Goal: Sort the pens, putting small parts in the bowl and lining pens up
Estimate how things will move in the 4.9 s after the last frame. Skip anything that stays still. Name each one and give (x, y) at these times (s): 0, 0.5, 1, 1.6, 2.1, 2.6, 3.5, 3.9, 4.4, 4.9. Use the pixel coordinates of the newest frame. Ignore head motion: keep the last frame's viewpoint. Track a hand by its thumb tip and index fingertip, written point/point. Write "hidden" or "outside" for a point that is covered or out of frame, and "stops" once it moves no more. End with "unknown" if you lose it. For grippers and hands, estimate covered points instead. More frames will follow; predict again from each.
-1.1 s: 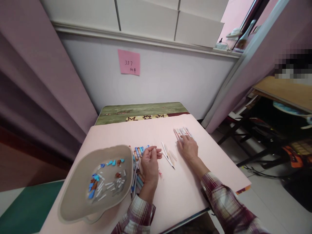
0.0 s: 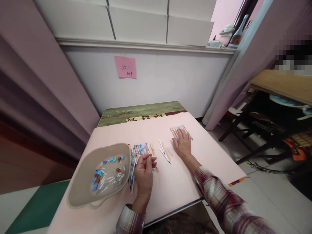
pink pen with patterned barrel: (153, 165) (153, 165) (152, 160) (150, 145) (143, 142) (141, 143) (143, 142) (144, 142) (146, 142) (143, 142)
white pen refill: (164, 155) (164, 155) (164, 155) (164, 155) (164, 155) (158, 154) (156, 150) (156, 147) (156, 146) (150, 144)
left hand: (151, 157)/(151, 156) (145, 160)/(146, 159) unknown
right hand: (175, 139)/(178, 131) (160, 156)/(160, 157) (157, 164)/(159, 167) (175, 146)/(174, 147) (168, 159)/(168, 160) (166, 159)/(166, 160) (167, 156)/(165, 157) (166, 150)/(167, 145) (165, 149)/(166, 145) (175, 150)/(175, 151)

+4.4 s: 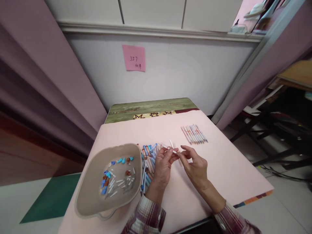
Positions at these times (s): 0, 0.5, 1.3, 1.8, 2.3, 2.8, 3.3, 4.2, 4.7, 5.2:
pink pen with patterned barrel: (163, 147) (157, 146) (156, 145) (156, 145) (158, 146) (161, 146) (165, 147) stops
white pen refill: (174, 151) (165, 146) (168, 146) (168, 147) (171, 148) (173, 149) hidden hidden hidden hidden
translucent pen grip section: hidden (187, 153) (183, 149) (182, 149) (182, 152) (179, 153) (179, 153) (178, 154) stops
left hand: (172, 150)/(172, 150) (159, 146)/(160, 145) (160, 145)/(160, 145) (161, 146)/(161, 146) (164, 146)/(164, 146) (167, 148)/(167, 148) (169, 148)/(169, 148) stops
right hand: (182, 154)/(182, 148) (190, 153)/(189, 153) (189, 154)/(187, 152) (189, 154)/(187, 151) (188, 155)/(186, 153) (183, 156)/(184, 153) (185, 154)/(185, 163) (183, 155)/(183, 161) (180, 157)/(183, 158) (180, 157)/(180, 159)

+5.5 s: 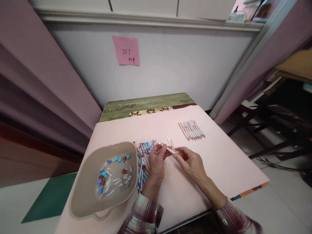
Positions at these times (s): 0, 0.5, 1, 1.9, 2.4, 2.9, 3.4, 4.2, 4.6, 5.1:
pink pen with patterned barrel: (163, 146) (166, 147) (172, 145) (180, 131) stops
peach pen with patterned barrel: hidden hidden hidden (162, 144) (162, 144) (162, 144) (163, 145) (155, 143) (152, 143) (158, 145)
white pen refill: (169, 141) (169, 141) (169, 141) (169, 141) (169, 141) (169, 141) (169, 139) (170, 138) (176, 144) (168, 149)
left hand: (166, 146)/(166, 147) (166, 146)/(166, 147) (168, 146)/(166, 144) (154, 144)/(154, 143) (153, 144)/(151, 143) (152, 145)/(148, 142) (152, 144)/(149, 142) (158, 143)/(159, 146) (159, 144)/(159, 143) (164, 146)/(163, 146)
right hand: (175, 155)/(177, 156) (176, 156)/(178, 157) (180, 152)/(181, 154) (173, 143)/(175, 144) (170, 144)/(171, 144) (163, 149)/(165, 152) (164, 147)/(167, 148) (169, 140)/(170, 140) (176, 140)/(174, 142) (173, 151)/(171, 150)

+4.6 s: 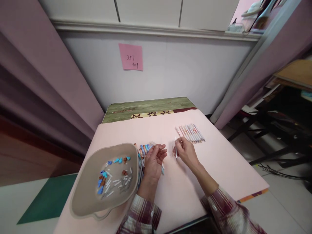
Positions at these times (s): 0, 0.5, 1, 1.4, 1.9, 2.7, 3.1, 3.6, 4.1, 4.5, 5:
peach pen with patterned barrel: (154, 144) (159, 146) (159, 148) (158, 146) (155, 146) (159, 146) (162, 147) (164, 148) stops
white pen refill: (176, 147) (168, 151) (169, 150) (168, 147) (166, 147) (170, 150) (170, 150) hidden hidden hidden hidden
translucent pen grip section: hidden hidden (178, 158) (178, 158) (187, 150) (181, 153) (178, 153) (177, 153) stops
left hand: (159, 146)/(160, 146) (165, 148)/(164, 149) (163, 148)/(164, 149) (159, 146)/(160, 146) (159, 146)/(159, 147) (164, 147)/(163, 148) (167, 148)/(166, 149) stops
right hand: (176, 142)/(175, 145) (173, 153)/(171, 153) (187, 144)/(187, 143) (180, 159)/(182, 159) (191, 152)/(189, 153) (182, 156)/(180, 153) (180, 156)/(183, 153) (180, 156)/(181, 156) (179, 157)/(182, 155) (179, 158)/(182, 158) (180, 156)/(181, 163)

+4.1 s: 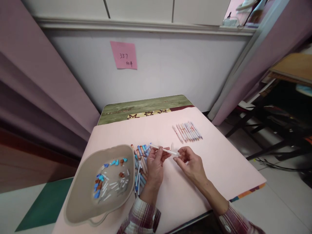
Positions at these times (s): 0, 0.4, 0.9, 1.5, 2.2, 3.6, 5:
peach pen with patterned barrel: (159, 148) (160, 148) (160, 148) (162, 150) (173, 134) (176, 136) (176, 136)
light pink pen with clear clip: hidden hidden hidden hidden (161, 159) (170, 158) (162, 159)
left hand: (163, 148)/(162, 149) (163, 149)/(163, 150) (165, 149)/(164, 150) (165, 150)/(165, 151) (180, 172)/(179, 169) (165, 169)/(163, 167) (165, 182)/(162, 181)
right hand: (176, 157)/(179, 155) (176, 158)/(179, 157) (177, 156)/(178, 163) (176, 160)/(177, 166) (183, 143)/(182, 144) (169, 162)/(172, 167) (171, 164)/(171, 164)

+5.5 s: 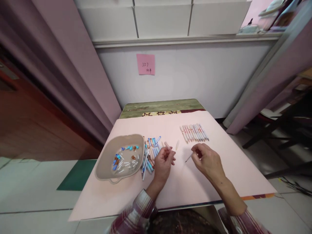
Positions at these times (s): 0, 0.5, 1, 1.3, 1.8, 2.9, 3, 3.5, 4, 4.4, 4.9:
light pink pen with clear clip: (167, 146) (164, 137) (158, 137) (158, 138) (159, 139) (154, 137) (154, 137) (157, 138) (159, 137) stops
white pen refill: (190, 157) (181, 150) (171, 145) (171, 144) (171, 143) (167, 139) (167, 138) (170, 141) (170, 141) hidden hidden
translucent pen grip section: (177, 145) (177, 145) (177, 145) (177, 145) (177, 145) (183, 142) (182, 140) (181, 143) (177, 144) stops
left hand: (174, 152)/(172, 150) (167, 138)/(169, 137) (163, 138)/(165, 139) (166, 140)/(168, 141) (167, 141)/(169, 142) (160, 138)/(162, 138) (160, 138)/(162, 138) (163, 139)/(165, 139) (166, 139)/(167, 140) (166, 139)/(167, 141) (168, 140)/(169, 142)
right hand: (196, 153)/(193, 152) (183, 155)/(184, 161) (177, 151)/(177, 152) (175, 146)/(177, 147) (174, 144)/(176, 146) (182, 142)/(183, 142) (185, 142)/(185, 141) (182, 143)/(182, 143) (177, 146)/(179, 144) (177, 146)/(179, 147) unknown

